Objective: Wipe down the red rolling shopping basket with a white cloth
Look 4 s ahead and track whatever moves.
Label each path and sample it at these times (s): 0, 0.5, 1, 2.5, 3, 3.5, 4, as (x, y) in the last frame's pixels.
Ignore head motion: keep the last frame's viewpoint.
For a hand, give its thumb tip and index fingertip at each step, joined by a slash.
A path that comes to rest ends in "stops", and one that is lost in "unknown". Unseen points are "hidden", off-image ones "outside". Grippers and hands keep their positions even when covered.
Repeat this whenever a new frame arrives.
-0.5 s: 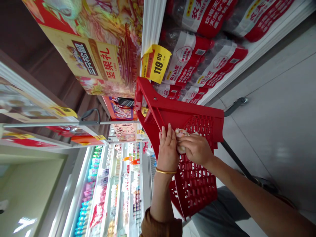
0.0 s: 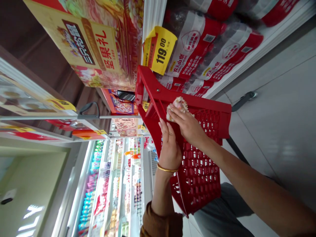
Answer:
red rolling shopping basket: (185, 137) (179, 135) (175, 137) (172, 141) (169, 145) (166, 150) (160, 156)
white cloth: (177, 109) (185, 127) (187, 140) (195, 176) (203, 177) (200, 194) (196, 205)
left hand: (173, 143)/(171, 122) (177, 157)/(179, 138) (178, 167)/(180, 151) (183, 169)/(181, 152) (181, 186)/(185, 168) (187, 188)/(183, 170) (177, 192)/(179, 172)
right hand: (177, 120)/(165, 109) (182, 140)/(172, 132) (188, 154)/(176, 145) (201, 189)/(185, 178) (210, 192)/(195, 178) (209, 206)/(191, 192) (205, 222)/(190, 217)

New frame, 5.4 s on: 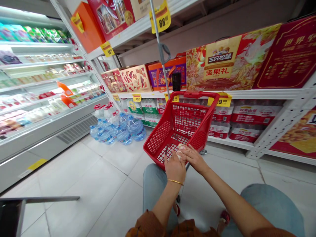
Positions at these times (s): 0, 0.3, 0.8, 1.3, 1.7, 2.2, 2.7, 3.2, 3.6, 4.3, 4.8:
red rolling shopping basket: (182, 130) (180, 131) (180, 132) (180, 134) (179, 136) (182, 140) (185, 138) (192, 138) (195, 136) (196, 137) (198, 136)
white cloth: (182, 152) (182, 151) (188, 145) (189, 147) (188, 152) (182, 158) (175, 160) (175, 160) (184, 155) (180, 156) (188, 152)
left hand: (183, 157)/(175, 150) (183, 158)/(179, 158) (182, 158)/(179, 161) (182, 159)/(180, 163) (180, 164)/(180, 168) (171, 169)/(172, 172) (166, 164)/(168, 166) (167, 163)/(167, 165) (172, 162)/(169, 162) stops
right hand: (184, 158)/(178, 154) (185, 156)/(179, 152) (191, 149)/(184, 145) (192, 149)/(185, 146) (191, 154)/(184, 150) (185, 163)/(179, 157) (177, 164)/(171, 158) (176, 165)/(170, 158) (187, 161)/(180, 154) (177, 165)/(173, 156) (187, 160)/(181, 154)

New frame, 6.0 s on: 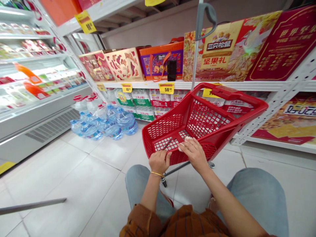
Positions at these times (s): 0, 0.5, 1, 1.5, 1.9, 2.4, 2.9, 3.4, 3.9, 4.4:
red rolling shopping basket: (197, 127) (195, 128) (193, 129) (193, 130) (192, 129) (192, 129) (191, 130) stops
white cloth: (186, 143) (189, 141) (186, 143) (197, 138) (182, 143) (192, 139) (196, 139) (193, 139) (203, 135) (192, 140)
left hand: (170, 152)/(167, 152) (173, 150)/(171, 144) (177, 149)/(174, 149) (177, 149)/(175, 149) (175, 149)/(173, 150) (174, 150)/(172, 149) (173, 149)/(172, 145) (183, 147)/(182, 145) stops
right hand: (183, 149)/(178, 144) (183, 148)/(178, 143) (185, 149)/(180, 144) (192, 146)/(186, 141) (180, 150)/(175, 146) (191, 146)/(185, 141) (192, 144)/(187, 140) (190, 148)/(185, 142) (203, 143)/(196, 137) (189, 149)/(183, 143)

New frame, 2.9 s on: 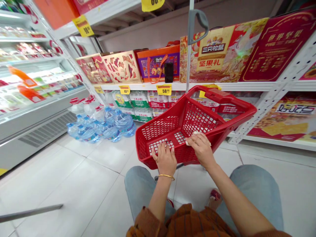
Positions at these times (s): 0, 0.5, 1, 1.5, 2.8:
red rolling shopping basket: (189, 130) (187, 131) (187, 131) (187, 131) (183, 132)
white cloth: (194, 138) (191, 138) (201, 134) (190, 139) (191, 139)
left hand: (172, 148)/(171, 144) (181, 146)/(181, 144) (181, 146)/(180, 145) (180, 147)/(180, 144) (176, 147)/(177, 145)
right hand: (190, 143)/(185, 139) (189, 146)/(183, 141) (201, 142)/(194, 136) (187, 147)/(181, 142) (190, 146)/(184, 141)

